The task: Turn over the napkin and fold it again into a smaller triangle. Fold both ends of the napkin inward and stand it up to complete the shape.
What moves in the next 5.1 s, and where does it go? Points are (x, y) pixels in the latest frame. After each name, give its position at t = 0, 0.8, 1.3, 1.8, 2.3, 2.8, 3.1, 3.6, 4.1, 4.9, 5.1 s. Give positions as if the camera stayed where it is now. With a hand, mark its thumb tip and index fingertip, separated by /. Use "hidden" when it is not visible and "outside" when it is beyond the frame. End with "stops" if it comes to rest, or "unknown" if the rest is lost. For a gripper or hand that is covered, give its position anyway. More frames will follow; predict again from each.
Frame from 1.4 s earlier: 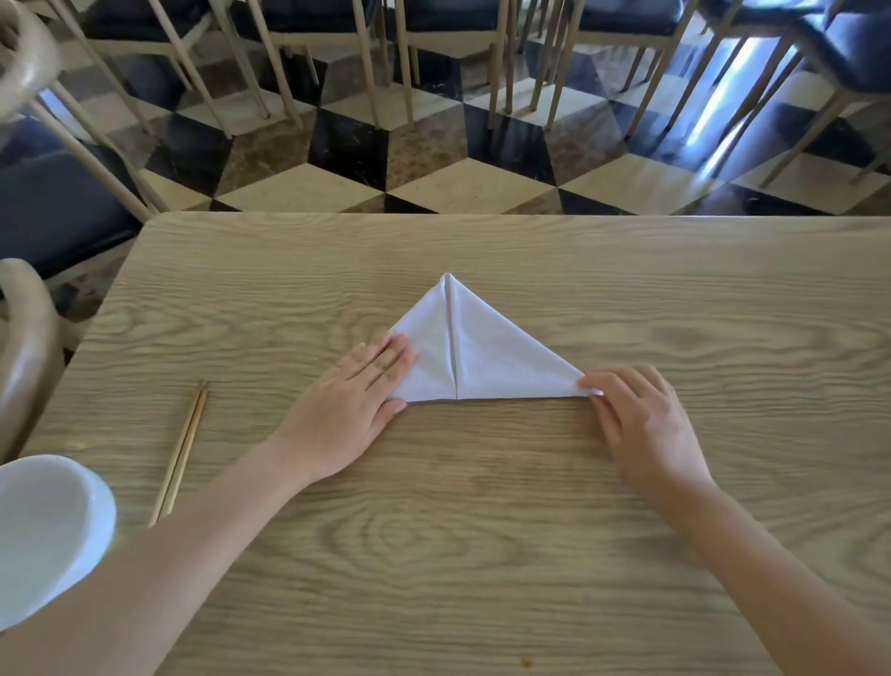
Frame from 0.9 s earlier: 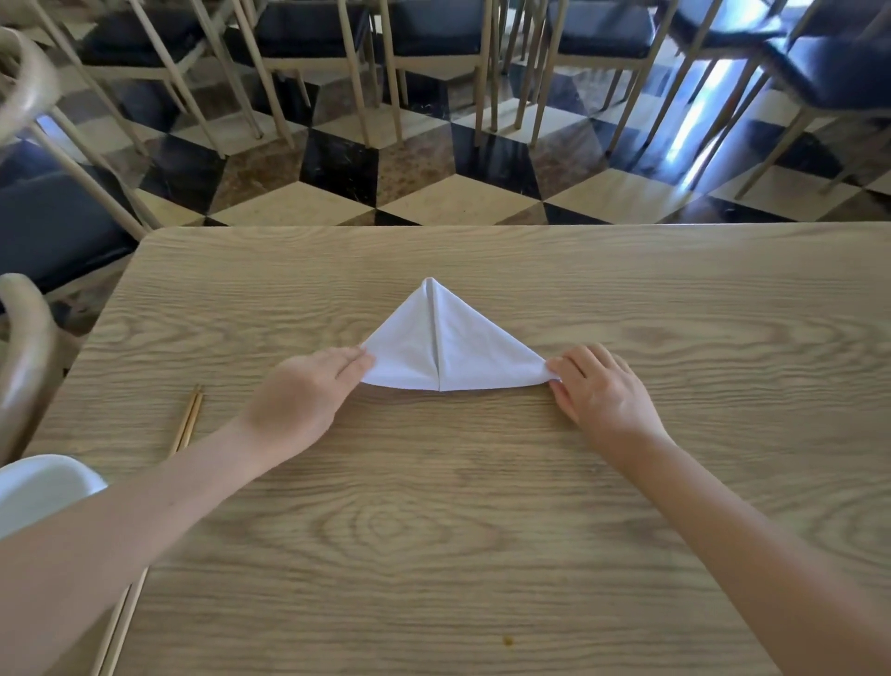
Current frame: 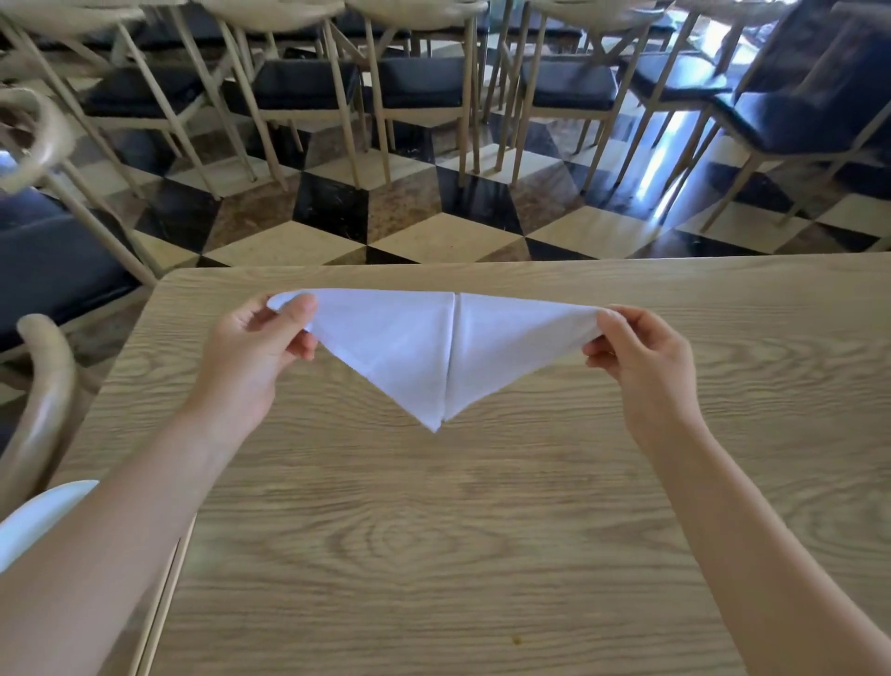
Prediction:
white cloth napkin: (443, 342) (445, 378) (425, 390) (411, 371) (396, 374) (394, 391) (392, 392) (414, 396) (398, 390) (409, 392) (419, 388)
left hand: (315, 298)/(312, 306) (362, 323)/(359, 327) (357, 301)/(380, 309) (354, 324)/(361, 329) (312, 370)/(320, 373) (300, 398)/(311, 394) (299, 409)/(309, 399) (402, 377)/(399, 338) (368, 379)/(364, 342) (401, 367)/(370, 367) (412, 382)/(380, 384)
right hand: (604, 314)/(592, 316) (507, 288)/(507, 290) (361, 300)/(372, 301) (423, 399)/(451, 364) (463, 406)/(474, 404) (469, 424)/(480, 425) (473, 423)/(486, 424) (447, 398)/(440, 353) (431, 396)/(435, 360) (435, 382)/(429, 342) (438, 353)/(429, 349)

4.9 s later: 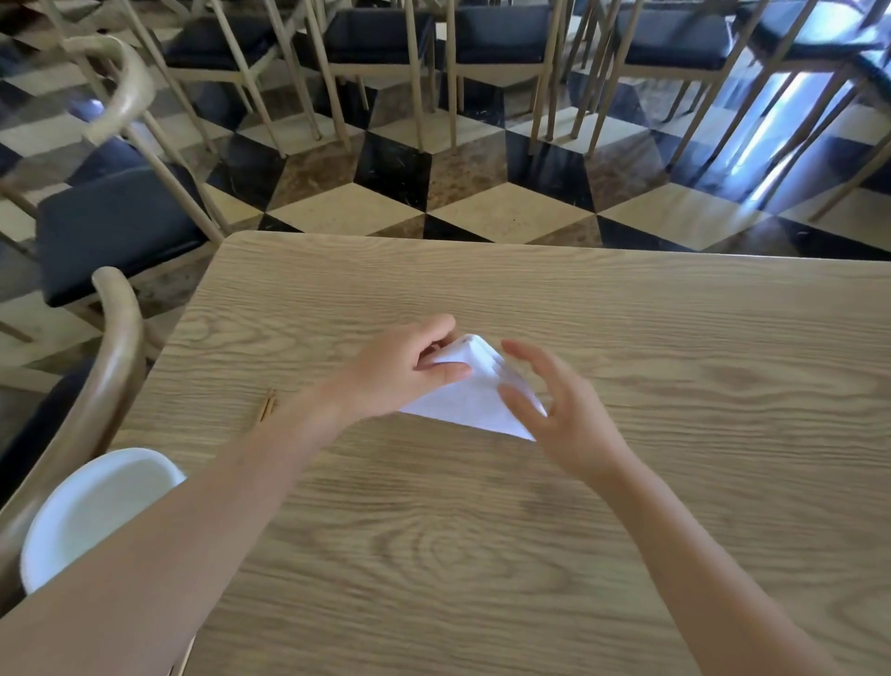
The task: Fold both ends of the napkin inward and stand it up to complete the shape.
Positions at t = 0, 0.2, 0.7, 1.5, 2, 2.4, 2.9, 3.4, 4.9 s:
white cloth napkin: (473, 394) (487, 395) (487, 414) (471, 419) (463, 421) (472, 412) (472, 423) (416, 406) (348, 465)
left hand: (466, 365)/(433, 362) (479, 385)/(442, 383) (483, 402)/(446, 402) (457, 378)/(465, 377) (450, 386)/(460, 377) (466, 432)/(466, 392) (441, 392)/(436, 413) (397, 382)/(378, 340) (316, 577)/(304, 571)
right hand: (502, 385)/(499, 338) (515, 357)/(505, 353) (495, 382)/(486, 381) (487, 384)/(482, 384) (488, 382)/(479, 380) (489, 372)/(482, 365) (490, 422)/(485, 437) (440, 472)/(459, 483) (405, 431)/(388, 448)

